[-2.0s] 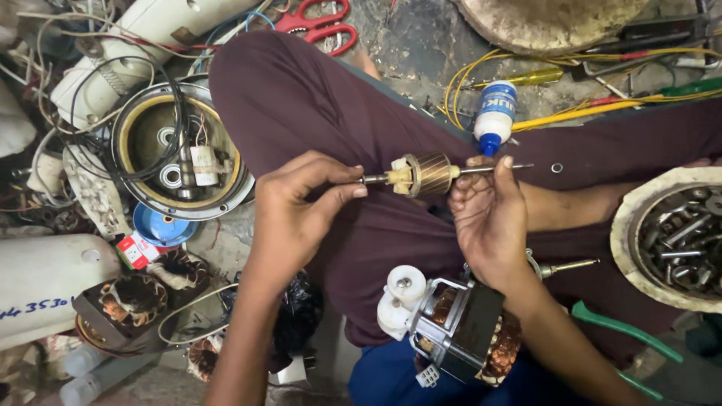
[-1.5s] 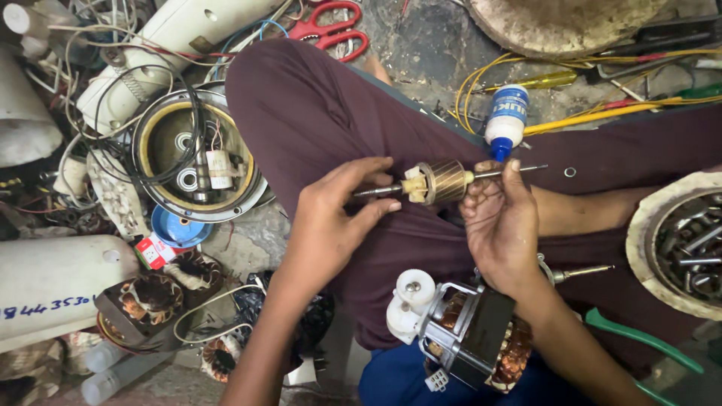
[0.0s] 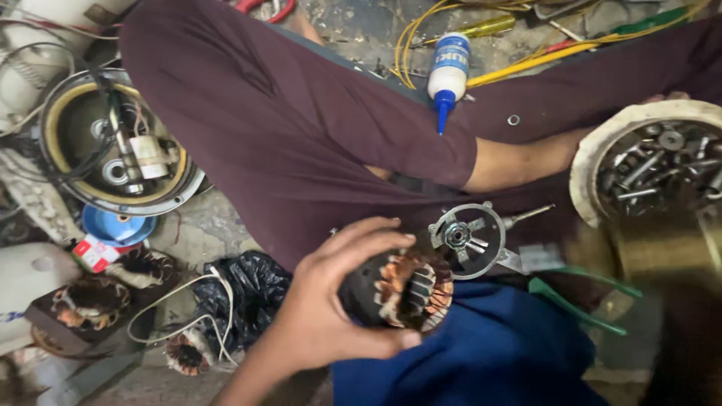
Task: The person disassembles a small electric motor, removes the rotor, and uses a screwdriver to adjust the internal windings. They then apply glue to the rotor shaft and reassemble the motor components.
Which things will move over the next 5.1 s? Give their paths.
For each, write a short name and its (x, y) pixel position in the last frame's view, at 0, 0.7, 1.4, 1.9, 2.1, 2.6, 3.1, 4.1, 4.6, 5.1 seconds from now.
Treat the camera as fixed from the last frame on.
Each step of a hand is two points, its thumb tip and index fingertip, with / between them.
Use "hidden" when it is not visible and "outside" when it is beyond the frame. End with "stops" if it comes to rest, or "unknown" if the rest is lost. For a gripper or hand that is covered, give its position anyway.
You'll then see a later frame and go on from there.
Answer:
rotor with steel shaft: (660, 250) (422, 294) (407, 257) (392, 284) (394, 306) (372, 287) (384, 276) (404, 224) (400, 215) (398, 211)
motor stator with copper windings and white gearbox: (389, 289) (364, 300) (381, 309) (370, 291) (373, 290) (362, 277) (366, 275) (389, 286) (383, 281) (382, 274)
silver motor end cover: (466, 239) (466, 239) (466, 239) (466, 239) (466, 239) (466, 239) (466, 239) (501, 112) (430, 104) (421, 115)
left hand: (409, 341)/(406, 238) (386, 337)/(383, 239) (407, 348)/(358, 243) (405, 316)/(341, 229) (398, 320)/(345, 226) (384, 310)/(333, 217) (390, 309)/(341, 214) (393, 291)/(384, 228) (393, 281)/(383, 226) (389, 276)/(380, 224)
right hand: outside/(676, 174) (537, 334)/(510, 284) (442, 249)/(432, 242) (416, 279)/(415, 252) (474, 277)/(458, 241) (425, 216)/(463, 216) (443, 205)/(455, 179) (518, 135)/(509, 79) (463, 133)/(446, 52) (463, 164)/(434, 63)

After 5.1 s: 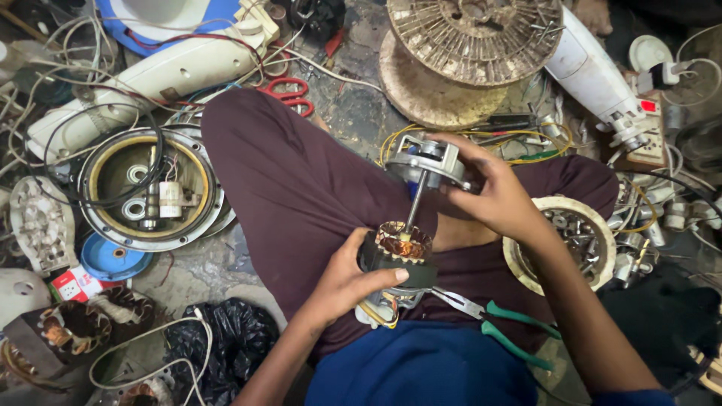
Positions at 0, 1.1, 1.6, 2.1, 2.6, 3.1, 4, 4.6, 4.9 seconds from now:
rotor with steel shaft: (407, 230) (413, 205) (414, 223) (411, 226) (412, 227) (443, 232) (439, 235) (447, 244) (441, 233)
motor stator with copper windings and white gearbox: (398, 266) (398, 260) (395, 268) (395, 271) (398, 272) (423, 266) (407, 268) (415, 275) (407, 267)
silver motor end cover: (428, 162) (401, 225) (402, 242) (395, 248) (395, 249) (426, 248) (417, 253) (424, 260) (418, 253)
left hand: (401, 274)/(392, 245) (399, 296)/(385, 233) (393, 304)/(383, 231) (389, 309)/(383, 233) (389, 290)/(386, 221) (440, 273)/(402, 233) (430, 284)/(402, 238) (437, 291)/(406, 239) (430, 286)/(400, 236)
right hand: (450, 195)/(434, 139) (432, 255)/(400, 195) (426, 276)/(399, 215) (429, 281)/(401, 216) (432, 281)/(411, 213) (459, 283)/(432, 226) (480, 189)/(476, 182) (482, 188)/(479, 183) (488, 204)/(477, 187)

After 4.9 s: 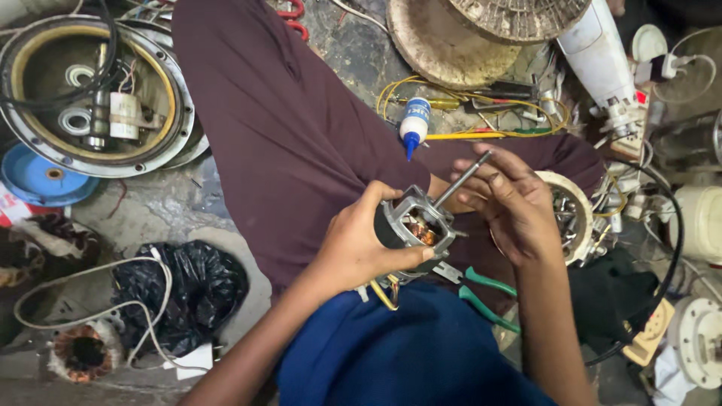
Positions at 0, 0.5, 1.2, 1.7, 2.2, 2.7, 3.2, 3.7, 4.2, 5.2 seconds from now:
rotor with steel shaft: (440, 203) (436, 200) (461, 201) (443, 196) (454, 203) (451, 209) (447, 203) (447, 199) (452, 200) (446, 197)
motor stator with copper windings and white gearbox: (400, 235) (401, 246) (413, 237) (408, 246) (417, 240) (412, 246) (411, 244) stops
silver motor end cover: (421, 221) (416, 226) (434, 226) (426, 225) (435, 224) (433, 229) (427, 226) (429, 223) (431, 225) (424, 222)
green-handled pliers: (467, 283) (515, 302) (615, 269) (538, 278) (484, 316) stops
left hand: (424, 257)/(396, 200) (417, 263)/(394, 193) (434, 274)/(393, 187) (425, 258)/(394, 185) (438, 261)/(397, 188) (426, 264)/(404, 190) (426, 259)/(403, 190) (423, 260)/(401, 190) (425, 261)/(401, 190) (417, 250)/(398, 187)
right hand: (494, 180)/(484, 160) (522, 330)/(517, 283) (558, 278)/(574, 238) (506, 304)/(512, 284) (521, 234)/(518, 198) (495, 172)/(498, 163) (485, 159)/(478, 149) (486, 166)/(489, 155) (488, 164)/(485, 159) (486, 168)/(476, 149)

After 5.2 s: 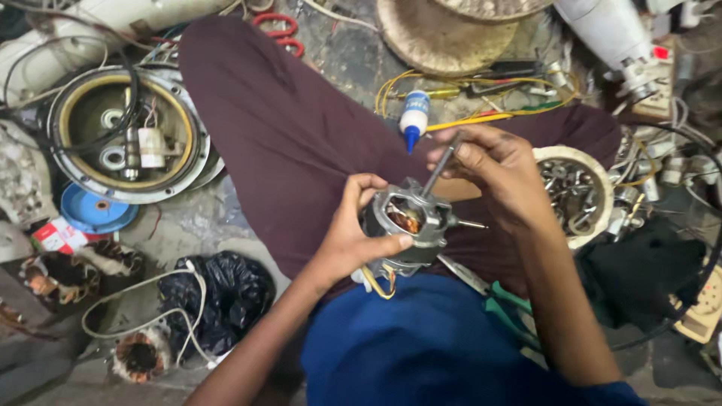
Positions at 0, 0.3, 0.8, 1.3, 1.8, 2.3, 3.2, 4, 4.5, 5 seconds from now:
rotor with steel shaft: (429, 188) (400, 166) (410, 160) outside outside outside (540, 16) (524, 26) (521, 24) (516, 27)
motor stator with copper windings and white gearbox: (400, 235) (394, 224) (401, 218) (496, 27) outside outside outside outside outside outside
silver motor end cover: (412, 215) (394, 190) (399, 184) outside outside outside outside outside outside outside
left hand: (406, 243)/(384, 186) (389, 206)/(385, 175) (398, 196)/(401, 170) outside outside outside outside outside outside outside
right hand: (460, 155)/(452, 139) (420, 283)/(428, 177) (407, 256)/(430, 166) (454, 78)/outside outside (507, 16)/outside (539, 46)/(562, 27) (530, 52)/(514, 82) (530, 49)/(513, 72) (521, 50)/(503, 75)

